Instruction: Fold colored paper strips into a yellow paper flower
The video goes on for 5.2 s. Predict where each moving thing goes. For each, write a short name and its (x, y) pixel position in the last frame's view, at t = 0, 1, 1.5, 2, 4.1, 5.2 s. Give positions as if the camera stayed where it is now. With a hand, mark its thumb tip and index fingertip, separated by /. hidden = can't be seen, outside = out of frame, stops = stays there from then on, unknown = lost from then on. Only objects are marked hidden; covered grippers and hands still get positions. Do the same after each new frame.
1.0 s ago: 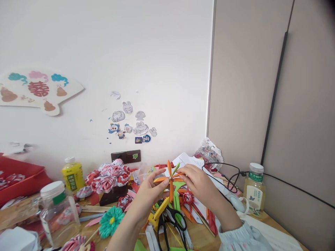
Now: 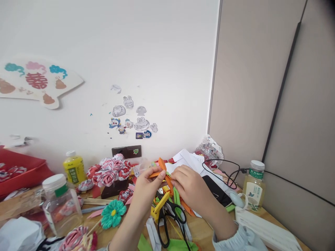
orange and green folded paper flower: (166, 176) (176, 191) (170, 184) (167, 182) (168, 202) (169, 194)
left hand: (169, 169)/(165, 170) (174, 199)/(174, 170) (166, 189)/(170, 179) (164, 185)/(166, 182) (160, 200)/(156, 208) (161, 191)/(161, 199)
right hand: (174, 180)/(171, 185) (180, 177)/(178, 185) (194, 172)/(191, 162) (195, 181)/(193, 169) (165, 212)/(174, 207) (173, 198)/(174, 194)

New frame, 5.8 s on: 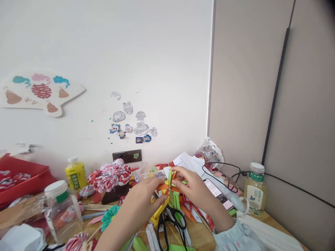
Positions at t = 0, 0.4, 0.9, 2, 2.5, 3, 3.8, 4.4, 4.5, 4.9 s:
orange and green folded paper flower: (170, 187) (167, 188) (162, 185) (170, 183) (170, 196) (170, 189) (171, 187) (170, 183) stops
left hand: (164, 194)/(166, 188) (168, 185)/(166, 196) (160, 173)/(158, 186) (173, 190)/(173, 183) (169, 203)/(170, 202) (169, 185)/(167, 175) (171, 185)/(161, 167) (166, 185)/(170, 185) (165, 183)/(169, 185) (164, 184)/(167, 190)
right hand: (174, 181)/(168, 169) (173, 182)/(169, 178) (168, 191)/(162, 193) (177, 181)/(172, 184) (174, 190)/(171, 194) (175, 187)/(169, 188) (177, 186)/(173, 183) (174, 183)/(172, 184) (174, 182)/(172, 182) (174, 182)/(171, 187)

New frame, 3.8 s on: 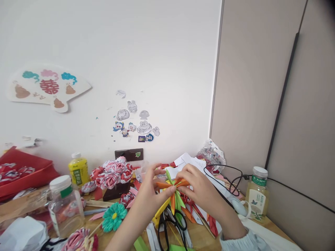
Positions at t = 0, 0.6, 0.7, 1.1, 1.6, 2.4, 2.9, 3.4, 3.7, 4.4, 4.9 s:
orange and green folded paper flower: (174, 187) (173, 183) (173, 182) (173, 181) (174, 183) (175, 184) (170, 193) (182, 219) (187, 222) (166, 242) (160, 240)
left hand: (174, 185)/(164, 167) (168, 185)/(172, 185) (168, 183)/(172, 185) (166, 184)/(170, 189) (166, 185)/(164, 187) (167, 187)/(161, 195) (162, 192)/(166, 198) (177, 227)/(177, 234) (187, 235)/(178, 245) (160, 247)/outside (151, 244)/(151, 228)
right hand: (179, 186)/(175, 183) (176, 183)/(175, 184) (177, 182)/(174, 182) (176, 182)/(174, 187) (180, 184)/(179, 183) (182, 184)/(182, 187) (175, 193)/(174, 191) unknown

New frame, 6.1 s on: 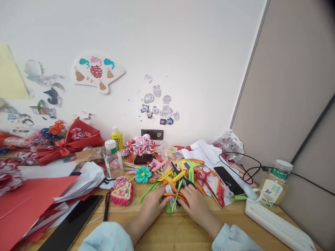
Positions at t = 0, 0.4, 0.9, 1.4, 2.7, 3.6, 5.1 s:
left hand: (170, 195)/(169, 198) (171, 196)/(172, 191) (175, 200)/(177, 201) unknown
right hand: (180, 198)/(180, 198) (179, 199)/(179, 199) (180, 198)/(179, 200) (179, 200)/(180, 206) (179, 201)/(179, 206) (180, 202)/(176, 200) (182, 193)/(183, 190)

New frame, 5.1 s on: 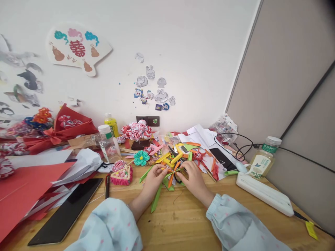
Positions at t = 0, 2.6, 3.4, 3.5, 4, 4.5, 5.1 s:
right hand: (179, 171)/(180, 169) (177, 177)/(176, 176) (181, 175)/(178, 169) (180, 177)/(178, 166) (179, 178)/(183, 176) (180, 170)/(180, 166) (177, 177)/(175, 171)

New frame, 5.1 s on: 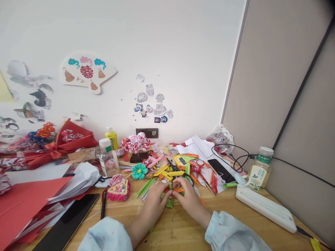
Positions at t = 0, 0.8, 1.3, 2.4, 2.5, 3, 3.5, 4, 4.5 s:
orange and green folded paper flower: (171, 190) (171, 191) (173, 196) (173, 204) stops
left hand: (170, 191)/(172, 187) (169, 192)/(171, 190) (174, 193)/(172, 195) (171, 194)/(171, 194) (171, 197)/(171, 195) (172, 199)/(171, 196) (172, 197)/(170, 198) (171, 198)/(172, 200) (172, 200)/(171, 203)
right hand: (175, 191)/(173, 184) (175, 190)/(173, 192) (173, 193)/(176, 193) (174, 196)/(175, 192) (174, 196)/(176, 193) (174, 198)/(176, 195) (173, 197)/(175, 196) (175, 198)/(174, 196) (177, 198)/(175, 198)

